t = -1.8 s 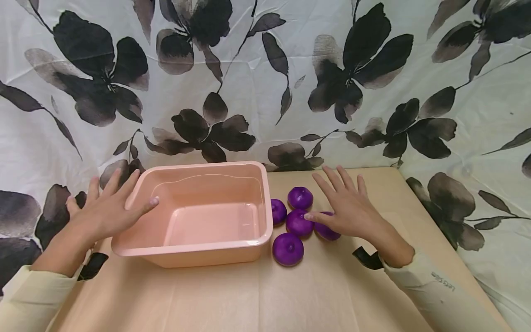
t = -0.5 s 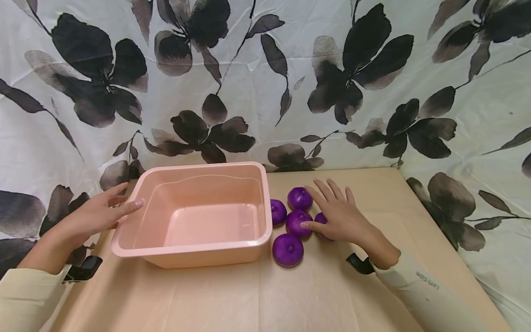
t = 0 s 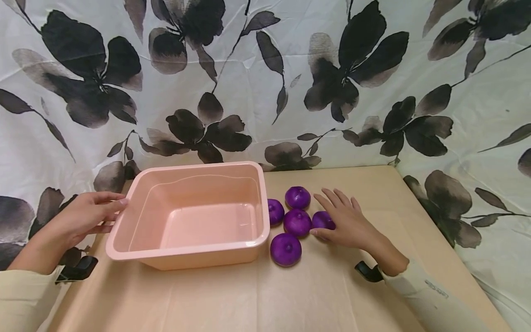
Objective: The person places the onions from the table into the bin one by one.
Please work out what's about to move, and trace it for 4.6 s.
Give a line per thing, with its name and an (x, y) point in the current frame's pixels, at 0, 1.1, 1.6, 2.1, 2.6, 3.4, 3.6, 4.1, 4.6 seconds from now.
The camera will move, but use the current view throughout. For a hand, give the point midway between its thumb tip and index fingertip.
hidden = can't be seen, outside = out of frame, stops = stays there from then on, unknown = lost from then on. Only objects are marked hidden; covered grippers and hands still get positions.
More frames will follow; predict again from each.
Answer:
purple onion: (324, 224) (324, 224) (325, 224) (325, 222) (324, 217) (319, 210) (317, 209) (305, 210) (289, 211)
right hand: (320, 213) (331, 222) (330, 225) (330, 223) (329, 220) (323, 213) (321, 211) (310, 211) (294, 213)

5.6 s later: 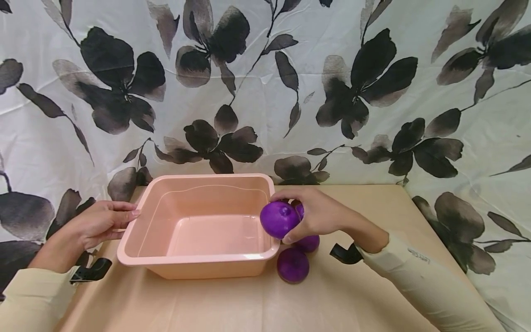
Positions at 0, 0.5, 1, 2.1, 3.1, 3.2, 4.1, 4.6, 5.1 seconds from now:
purple onion: (280, 219) (264, 218) (239, 221) (197, 220) (176, 223) (176, 223) (173, 233) (178, 236) (180, 241)
right hand: (281, 224) (266, 221) (241, 226) (200, 225) (181, 228) (180, 229) (179, 237) (186, 241) (189, 244)

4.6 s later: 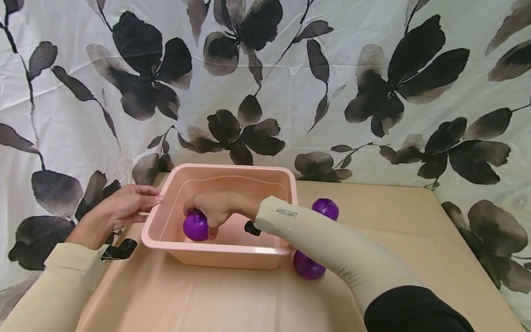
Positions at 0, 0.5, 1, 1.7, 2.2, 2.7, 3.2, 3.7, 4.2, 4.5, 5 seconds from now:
purple onion: (197, 225) (199, 230) (202, 234) (213, 238) stops
right hand: (204, 230) (207, 234) (211, 238) (209, 226) (258, 225) (306, 239) (314, 261) (310, 267) (311, 268) (314, 269) (321, 269)

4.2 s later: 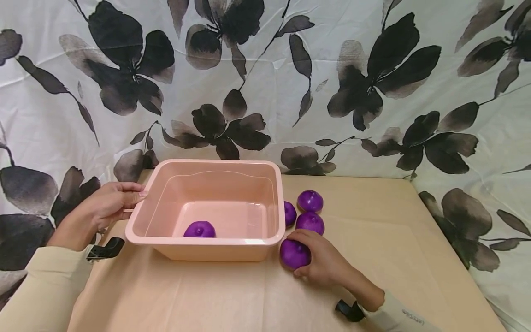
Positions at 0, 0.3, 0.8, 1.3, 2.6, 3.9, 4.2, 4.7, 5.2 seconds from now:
purple onion: (295, 254) (298, 253) (304, 251) (311, 245) (290, 223) (234, 207) (222, 200) (205, 194) (193, 191)
right hand: (297, 257) (299, 258) (305, 257) (313, 251) (291, 229) (238, 215) (226, 206) (209, 200) (198, 197)

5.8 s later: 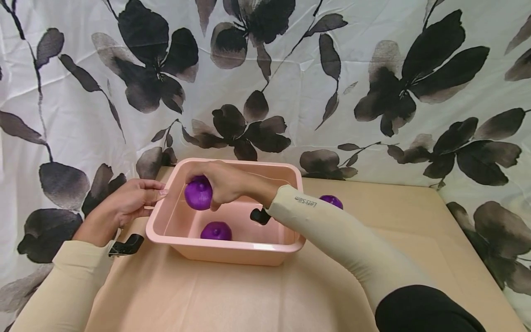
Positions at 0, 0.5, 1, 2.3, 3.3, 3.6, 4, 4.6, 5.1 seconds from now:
purple onion: (199, 193) (196, 192) (196, 197) (213, 212) stops
right hand: (205, 199) (202, 197) (202, 202) (203, 199) (280, 182) (307, 191) (329, 207) (338, 229) (333, 236)

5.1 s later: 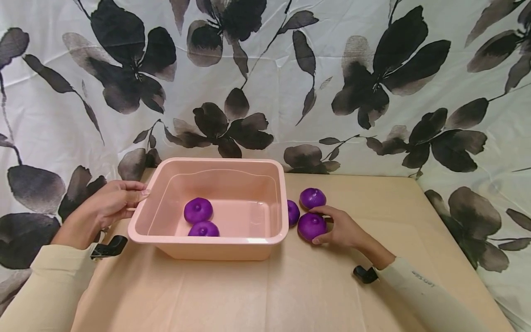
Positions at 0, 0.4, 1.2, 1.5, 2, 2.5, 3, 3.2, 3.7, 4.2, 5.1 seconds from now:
purple onion: (312, 227) (308, 228) (310, 226) (314, 221) (315, 213) (313, 205) (306, 200) (302, 197) (289, 193) (276, 189) (242, 186)
right hand: (317, 228) (316, 226) (316, 227) (318, 223) (320, 215) (319, 207) (312, 200) (308, 198) (296, 194) (282, 191) (249, 189)

